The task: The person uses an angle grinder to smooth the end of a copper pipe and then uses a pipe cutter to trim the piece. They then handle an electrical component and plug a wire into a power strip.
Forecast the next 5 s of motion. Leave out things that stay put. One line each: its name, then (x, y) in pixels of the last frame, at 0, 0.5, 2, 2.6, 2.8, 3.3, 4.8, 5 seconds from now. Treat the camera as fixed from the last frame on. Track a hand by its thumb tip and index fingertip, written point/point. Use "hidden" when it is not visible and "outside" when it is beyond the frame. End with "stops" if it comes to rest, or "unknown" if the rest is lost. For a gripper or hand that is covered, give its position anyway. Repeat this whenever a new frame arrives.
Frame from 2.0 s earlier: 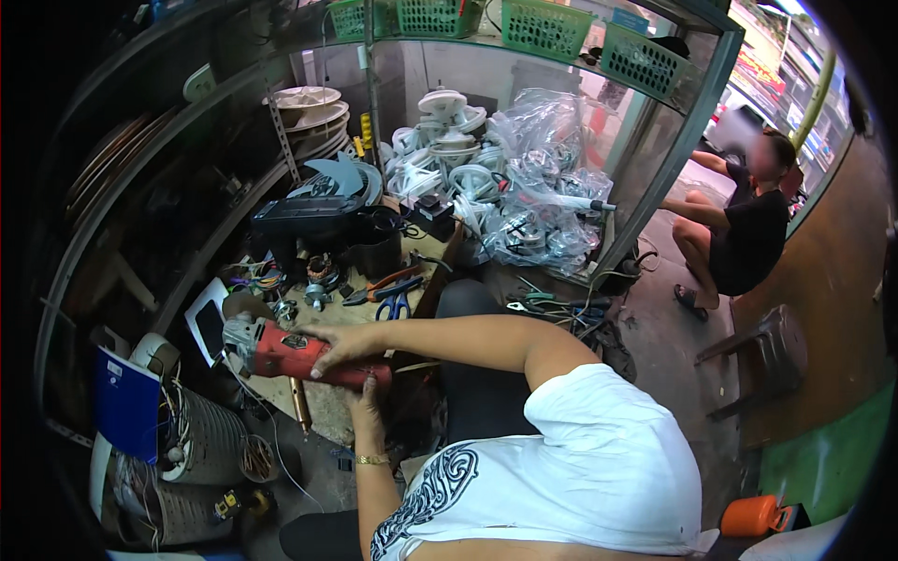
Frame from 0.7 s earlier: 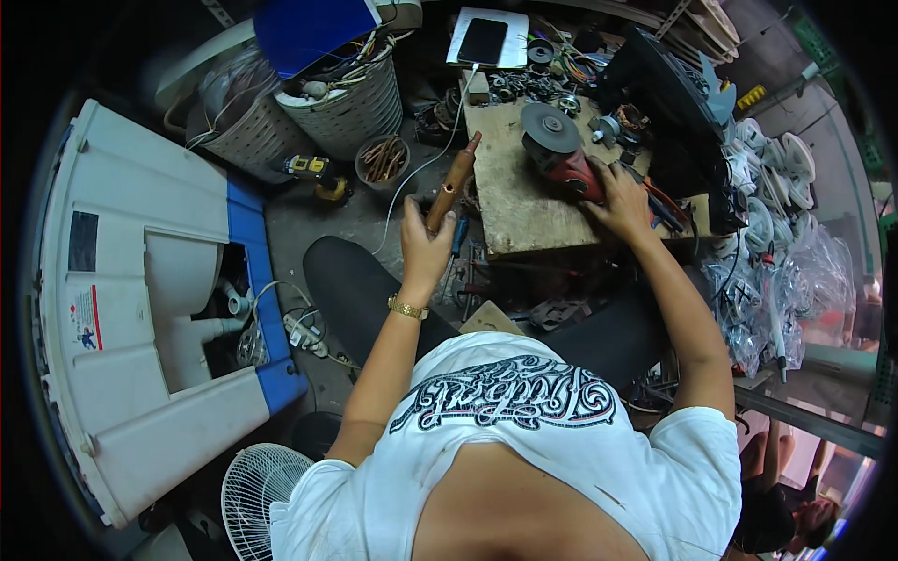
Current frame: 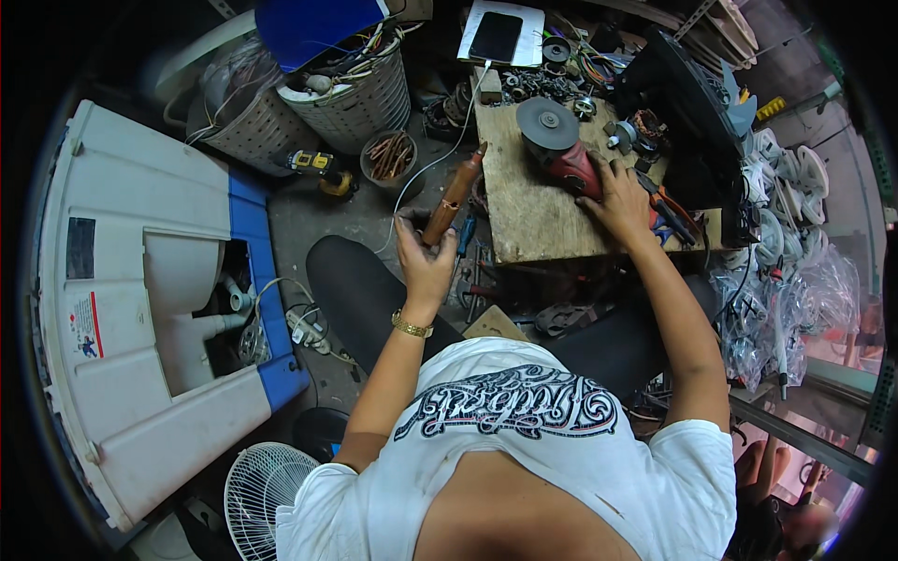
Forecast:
red angle grinder: (570, 164) (581, 166) (594, 176) stops
copper tube with tapered ends: (455, 198) (479, 194) (509, 207) (509, 210) (506, 209) (508, 209) (418, 176) (411, 178)
orange and blue pliers: (665, 208) (665, 208) (663, 199) (538, 297) (509, 290) (493, 263) (396, 248) (397, 250)
left hand: (448, 231)/(426, 213) (466, 228)/(459, 219) (477, 229)/(460, 211) (469, 234)/(466, 226) (466, 230)/(464, 223) (462, 226)/(462, 224) (414, 254)/(413, 248) (410, 256)/(413, 247)
right hand: (585, 202)/(594, 155) (587, 201)/(604, 153) (679, 231)/(677, 218) (561, 336)/(535, 310) (531, 331)/(509, 305) (502, 309)/(497, 277) (556, 294)/(557, 290) (561, 310)/(563, 311)

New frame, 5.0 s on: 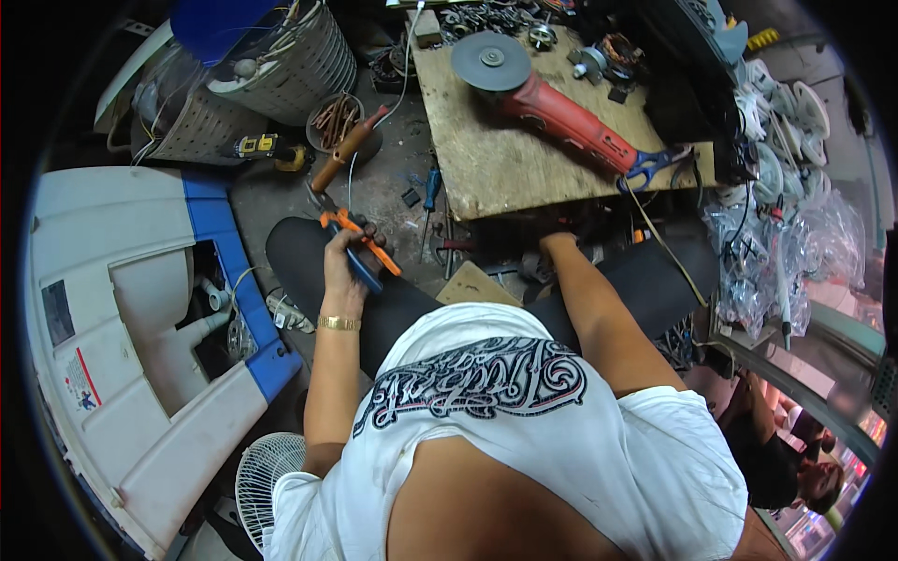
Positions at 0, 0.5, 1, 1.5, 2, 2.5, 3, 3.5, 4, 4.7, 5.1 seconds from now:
red angle grinder: (554, 114) (546, 106) (574, 121) (792, 312) (665, 269) (656, 252) (659, 250) (662, 248) stops
copper tube with tapered ends: (345, 150) (353, 150) (379, 136) (381, 125) (368, 133) (368, 153) (415, 168) (445, 165) (454, 167) (442, 165) (446, 160)
orange and blue pliers: (345, 229) (350, 223) (371, 221) (370, 209) (358, 213) (364, 232) (382, 230) (401, 214) (417, 226) stops
left hand: (358, 233)/(361, 222) (357, 229)/(358, 219) (380, 226)/(381, 212) (379, 213)/(382, 200) (366, 218)/(369, 208) (371, 236)/(370, 228) (399, 244)/(399, 240) (420, 235)/(420, 230) (438, 239)/(435, 233) (438, 238)/(436, 236) (439, 230)/(436, 230)
right hand: (542, 256)/(545, 257) (556, 170)/(573, 148) (593, 166)/(611, 131) (762, 328)/(789, 330) (644, 288)/(671, 288) (633, 267)/(662, 270) (707, 308)/(718, 312) (481, 271)/(489, 267) (450, 282)/(455, 286) (553, 258)/(549, 249) (532, 282)/(527, 275)

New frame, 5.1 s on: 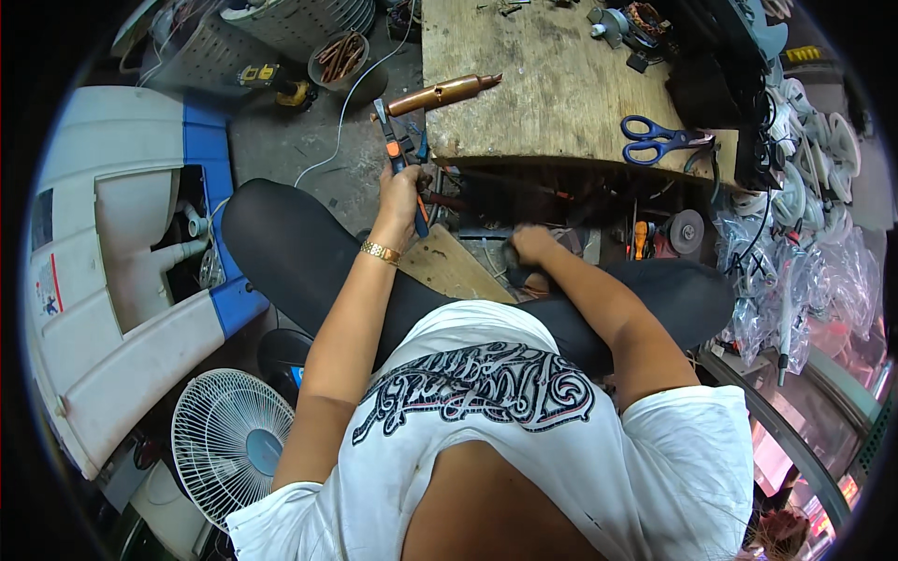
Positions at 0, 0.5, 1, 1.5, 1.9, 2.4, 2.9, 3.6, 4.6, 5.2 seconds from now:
orange and blue pliers: (396, 154) (400, 147) (403, 149) (403, 153) (412, 159) (415, 159) (414, 161) (416, 163) (409, 148) (405, 156)
black-handled hacksaw: (533, 188) (529, 202) (523, 221) (515, 250) (541, 209) (584, 156) (459, 107) (453, 105) (481, 120) (485, 122)
left hand: (419, 168)/(415, 168) (422, 165)/(420, 164) (421, 165)/(417, 158) (421, 172)/(414, 157) (430, 176)/(421, 161) (433, 181)/(425, 164) (432, 179)/(424, 163) (433, 182)/(424, 166) (426, 170)/(417, 157) (427, 177)/(424, 171)
right hand: (519, 253)/(516, 245) (553, 210)/(552, 197) (577, 216)/(571, 201) (578, 302)/(575, 252) (639, 283)/(659, 256) (575, 205)/(584, 187) (499, 198)/(508, 200) (499, 200)/(496, 199) (517, 205)/(523, 200) (532, 207)/(535, 209)

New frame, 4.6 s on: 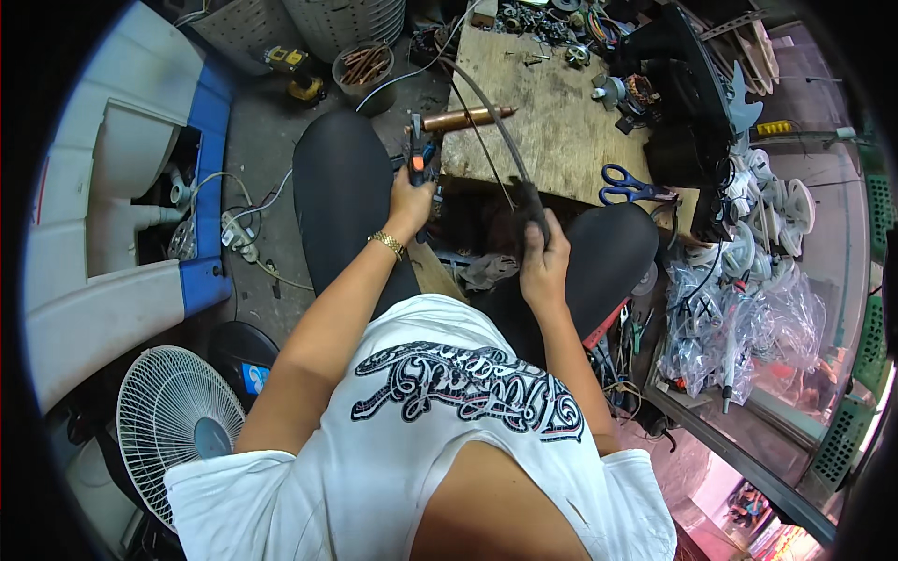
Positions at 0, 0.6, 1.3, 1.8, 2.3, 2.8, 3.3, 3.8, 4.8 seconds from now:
copper tube with tapered ends: (466, 119) (470, 124) (472, 116) (462, 130) (457, 133) (454, 136) (396, 111) (324, 135) (356, 206)
orange and blue pliers: (417, 161) (417, 166) (413, 154) (406, 180) (398, 182) (395, 185) (321, 143) (271, 145) (321, 232)
black-handled hacksaw: (500, 149) (501, 151) (508, 144) (502, 152) (506, 151) (525, 144) (588, 108) stops
red-handled claw hammer: hidden hidden hidden (430, 219) (430, 219) (430, 219) (424, 218) (420, 217) (382, 187)
left hand: (428, 185)/(421, 171) (434, 190)/(429, 184) (424, 178)/(422, 170) (419, 199)/(415, 186) (413, 204)/(408, 189) (411, 205)/(406, 191) (342, 167)/(338, 156) (278, 165)/(275, 148) (317, 232)/(323, 223)
right hand: (524, 222)/(524, 221) (535, 226)/(531, 231) (541, 213)/(523, 218) (564, 223)/(537, 221) (576, 211)/(552, 212) (577, 233)/(579, 217) (601, 195)/(612, 174) (427, 224)/(429, 219) (392, 196)/(395, 193)

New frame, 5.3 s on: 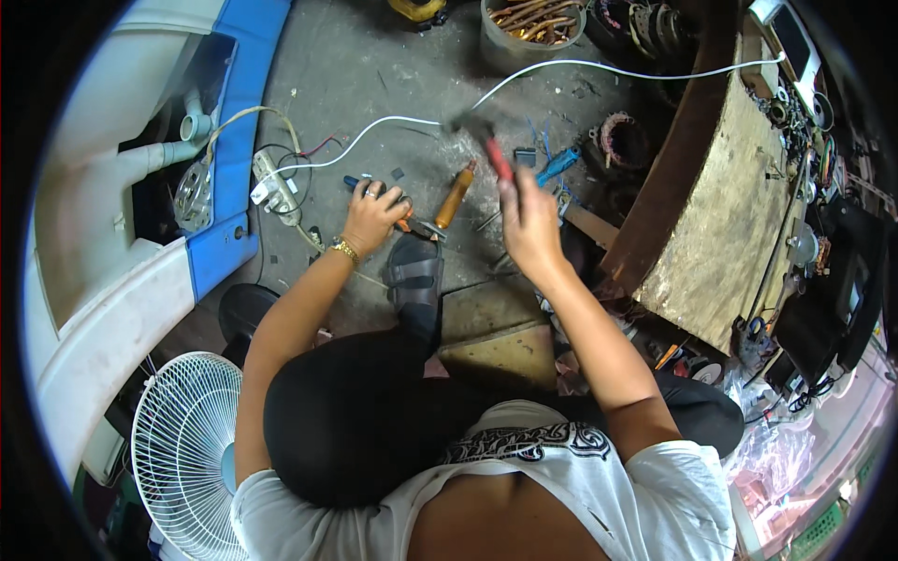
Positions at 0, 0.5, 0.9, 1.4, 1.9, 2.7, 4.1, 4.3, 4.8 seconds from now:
copper tube with tapered ends: (455, 196) (453, 197) (449, 198) (448, 197) (430, 198) (446, 192) (448, 209) stops
orange and blue pliers: (400, 220) (397, 218) (392, 217) (391, 214) (380, 217) (386, 213) (383, 224) (388, 224) (373, 228)
red-handled claw hammer: (497, 157) (542, 126) (539, 117) (520, 168) (525, 205) (509, 213) stops
left hand: (395, 217)/(407, 204) (390, 219)/(403, 199) (383, 217)/(397, 199) (384, 212)/(399, 194) (389, 238)/(395, 208) (399, 246)/(406, 197) (393, 264)/(412, 225) (394, 264)/(409, 228) (394, 263)/(397, 207)
right hand: (502, 185)/(510, 182) (529, 146)/(530, 143) (518, 143)/(523, 141) (518, 186)/(524, 180) (533, 220)/(540, 209) (478, 222)/(483, 216) (476, 261)/(512, 245) (480, 261)/(515, 245) (490, 252)/(504, 225)

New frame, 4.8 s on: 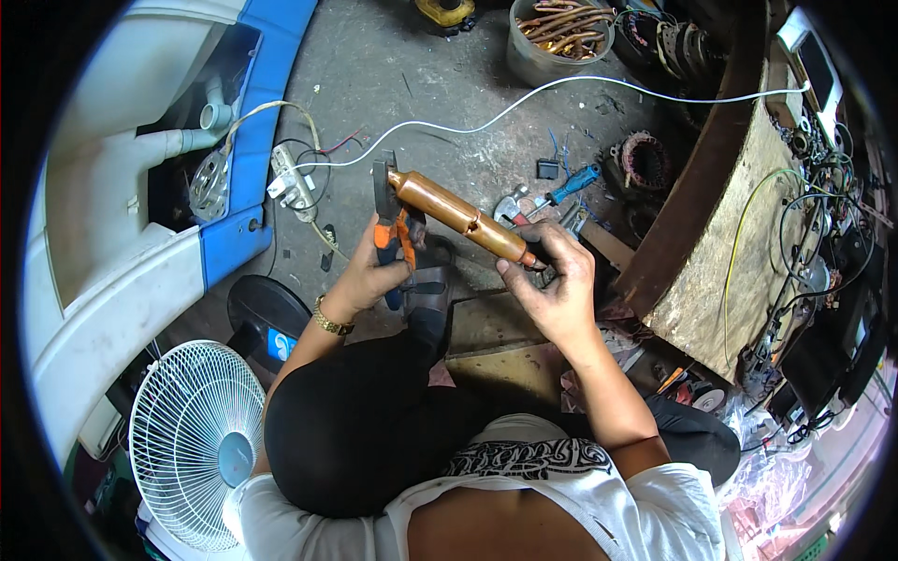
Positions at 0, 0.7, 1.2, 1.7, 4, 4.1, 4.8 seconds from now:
copper tube with tapered ends: (462, 216) (465, 219) (487, 234) (723, 291) (744, 285) (738, 290) (732, 294)
orange and blue pliers: (389, 234) (393, 232) (408, 196) (420, 182) hidden hidden hidden
left hand: (407, 270)/(414, 215) (410, 266)/(414, 201) (411, 223)/(405, 187) (414, 214)/(411, 167) unknown
right hand: (504, 267)/(519, 240) (500, 266)/(524, 246) (512, 284)/(547, 260) (713, 344)/(743, 330) (718, 310)/(755, 302) (716, 312)/(744, 303) (710, 317)/(720, 310)

